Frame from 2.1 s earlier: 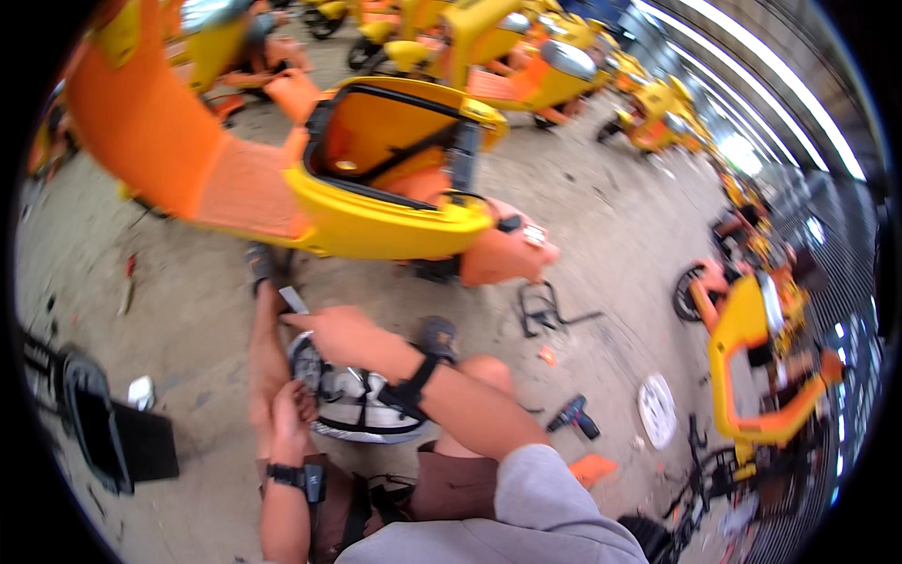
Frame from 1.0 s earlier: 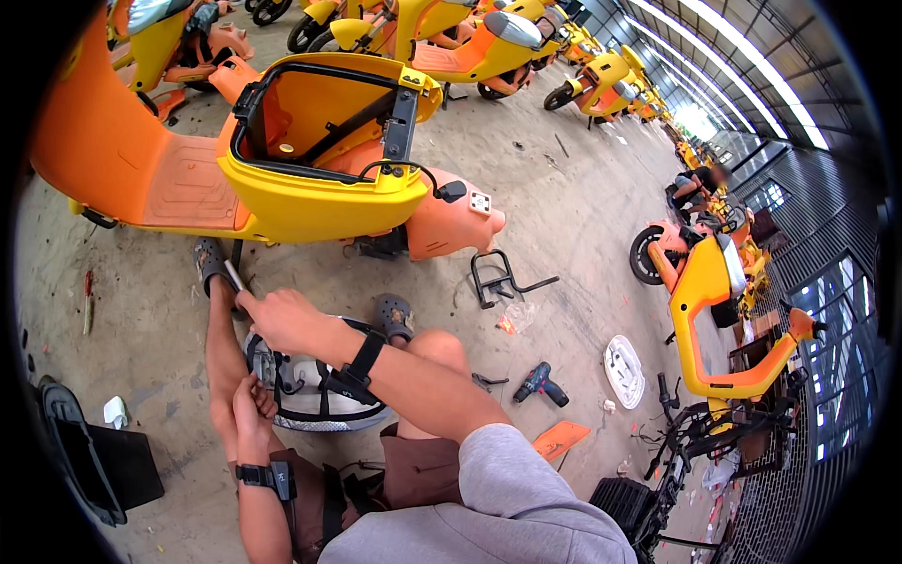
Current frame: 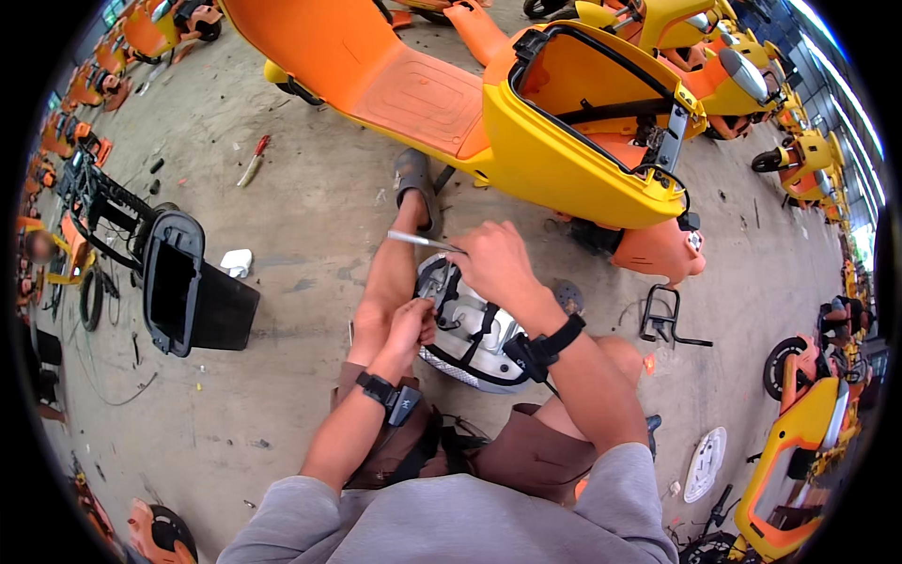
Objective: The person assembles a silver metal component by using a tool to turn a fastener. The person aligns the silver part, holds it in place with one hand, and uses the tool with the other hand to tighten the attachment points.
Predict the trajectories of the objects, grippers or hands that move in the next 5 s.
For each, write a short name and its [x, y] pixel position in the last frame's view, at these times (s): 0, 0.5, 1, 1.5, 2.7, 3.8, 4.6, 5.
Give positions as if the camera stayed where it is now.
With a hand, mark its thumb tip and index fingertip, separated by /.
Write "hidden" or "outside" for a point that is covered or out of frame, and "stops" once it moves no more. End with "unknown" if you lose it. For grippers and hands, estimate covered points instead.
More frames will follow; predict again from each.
silver T-handle socket wrench: [454, 250] [498, 215] [497, 231] [500, 231] [488, 237] stops
left hand: [431, 300]/[430, 313] [435, 286]/[436, 283] [434, 290]/[433, 290] [432, 291]/[430, 288] [429, 293]/[427, 286] [433, 273]/[433, 277] [431, 286]/[428, 285] [428, 288]/[425, 286]
right hand: [453, 255]/[456, 246] [501, 223]/[504, 211] [499, 235]/[498, 227] [501, 237]/[500, 228] [489, 244]/[488, 236] [490, 250]/[492, 243] [490, 250]/[493, 244] unknown

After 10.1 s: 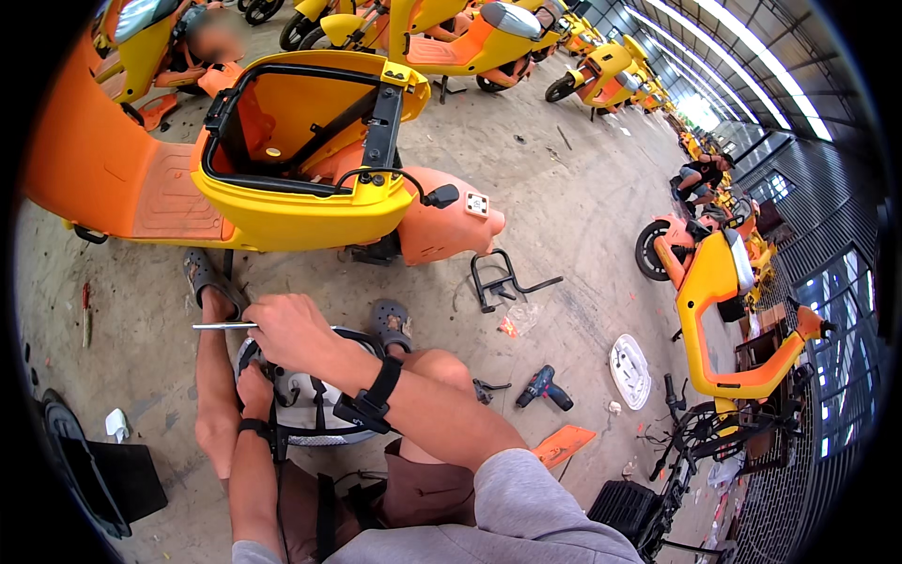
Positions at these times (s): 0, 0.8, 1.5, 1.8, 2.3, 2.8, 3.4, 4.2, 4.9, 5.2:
silver T-handle socket wrench: [257, 326] [259, 324] [254, 327] [246, 337] [233, 376] [238, 386] [238, 390] [238, 401] [247, 413] [229, 408]
left hand: [261, 374]/[259, 369] [266, 372]/[256, 363] [211, 381]/[219, 393] [217, 369]/[225, 390] [216, 375]/[227, 373] [217, 378]/[227, 365] [222, 381]/[231, 372] [219, 382]/[224, 379] [220, 378]/[226, 379] [213, 381]/[225, 378]
right hand: [260, 331]/[261, 327] [262, 330]/[263, 326] [255, 332]/[255, 321] [246, 345]/[246, 333] [238, 382]/[236, 371] [242, 393]/[241, 383] [243, 396]/[239, 387] [246, 415]/[239, 398] [250, 420]/[246, 406] [238, 415]/[239, 406]

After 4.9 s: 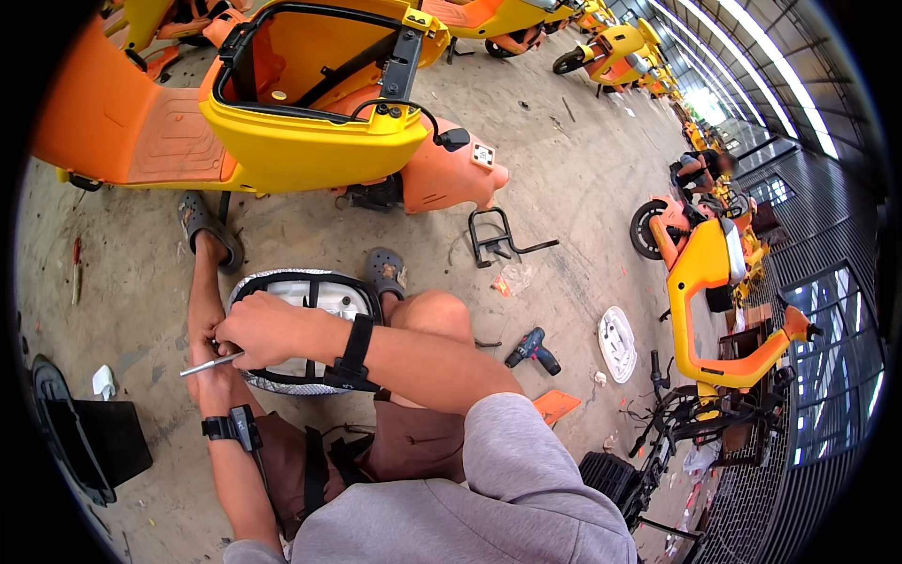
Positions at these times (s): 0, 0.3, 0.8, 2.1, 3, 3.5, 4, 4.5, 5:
silver T-handle socket wrench: [237, 355] [218, 351] [215, 351] [233, 351] [249, 339] [248, 316] [244, 305] [214, 312] [220, 333]
left hand: [209, 324]/[215, 325] [202, 327]/[214, 325] [204, 323]/[217, 319] [218, 374]/[227, 391] [240, 358]/[247, 382] [216, 337]/[225, 358] stops
right hand: [240, 363]/[236, 349] [227, 358]/[229, 349] [216, 365]/[231, 347] [219, 334]/[238, 329] [248, 350]/[256, 326] [253, 338]/[260, 317] [242, 322]/[248, 315] [236, 343]/[188, 306] [247, 317]/[217, 321]

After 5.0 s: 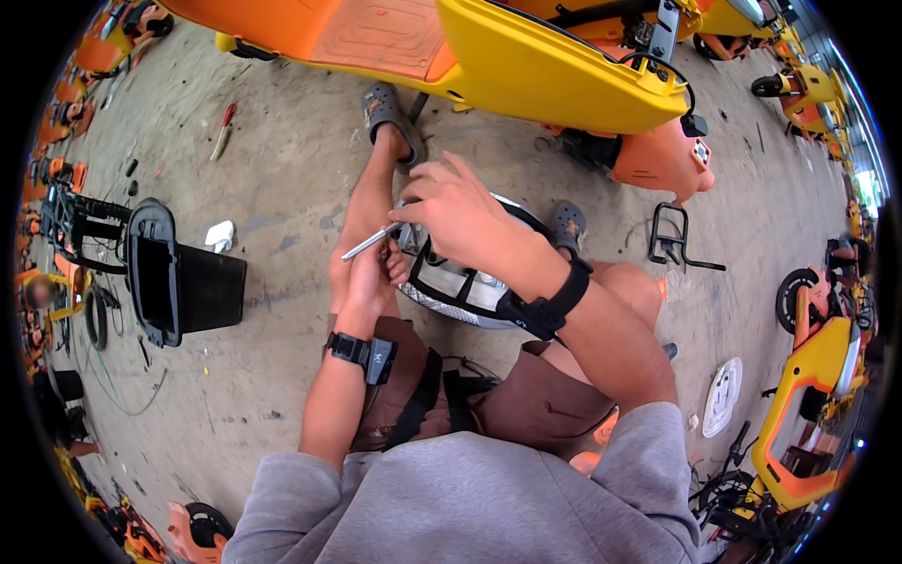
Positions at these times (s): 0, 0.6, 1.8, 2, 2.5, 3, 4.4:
silver T-handle socket wrench: [397, 224] [407, 234] [405, 230] [414, 216] [408, 215] [403, 220] [411, 207]
right hand: [436, 219]/[400, 211] [400, 245]/[416, 234] [403, 243]/[417, 236] [411, 234]/[417, 220] [429, 220]/[421, 211] [415, 240]/[414, 237] [416, 221]/[414, 212]

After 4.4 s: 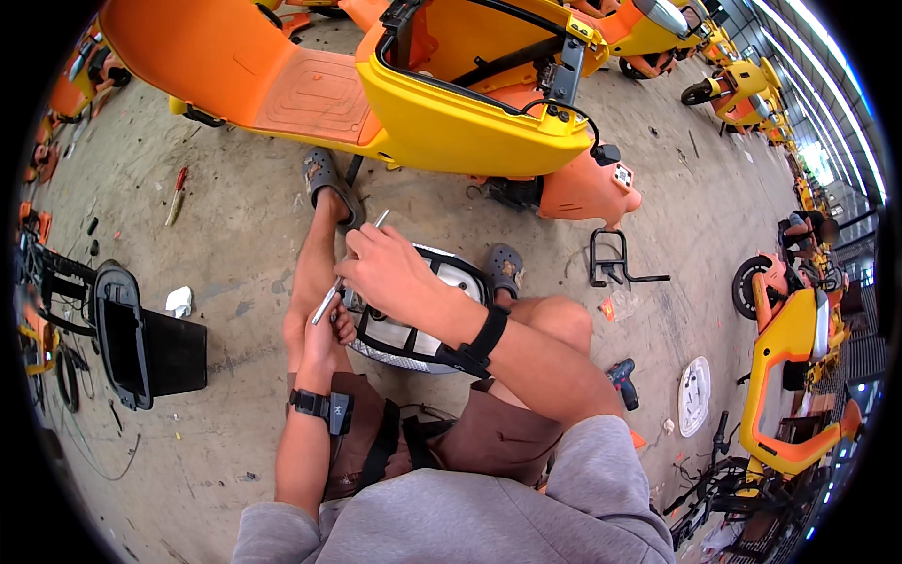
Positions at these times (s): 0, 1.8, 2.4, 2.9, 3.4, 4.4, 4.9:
silver T-handle socket wrench: [348, 269] [356, 264] [360, 264] [359, 250] [386, 261] [368, 250] [369, 244]
right hand: [354, 281]/[351, 274] [371, 263]/[360, 258] [367, 278]/[351, 267] [376, 255]/[373, 251] [383, 283]/[349, 276] [373, 270]/[376, 267] [380, 247]/[375, 243]

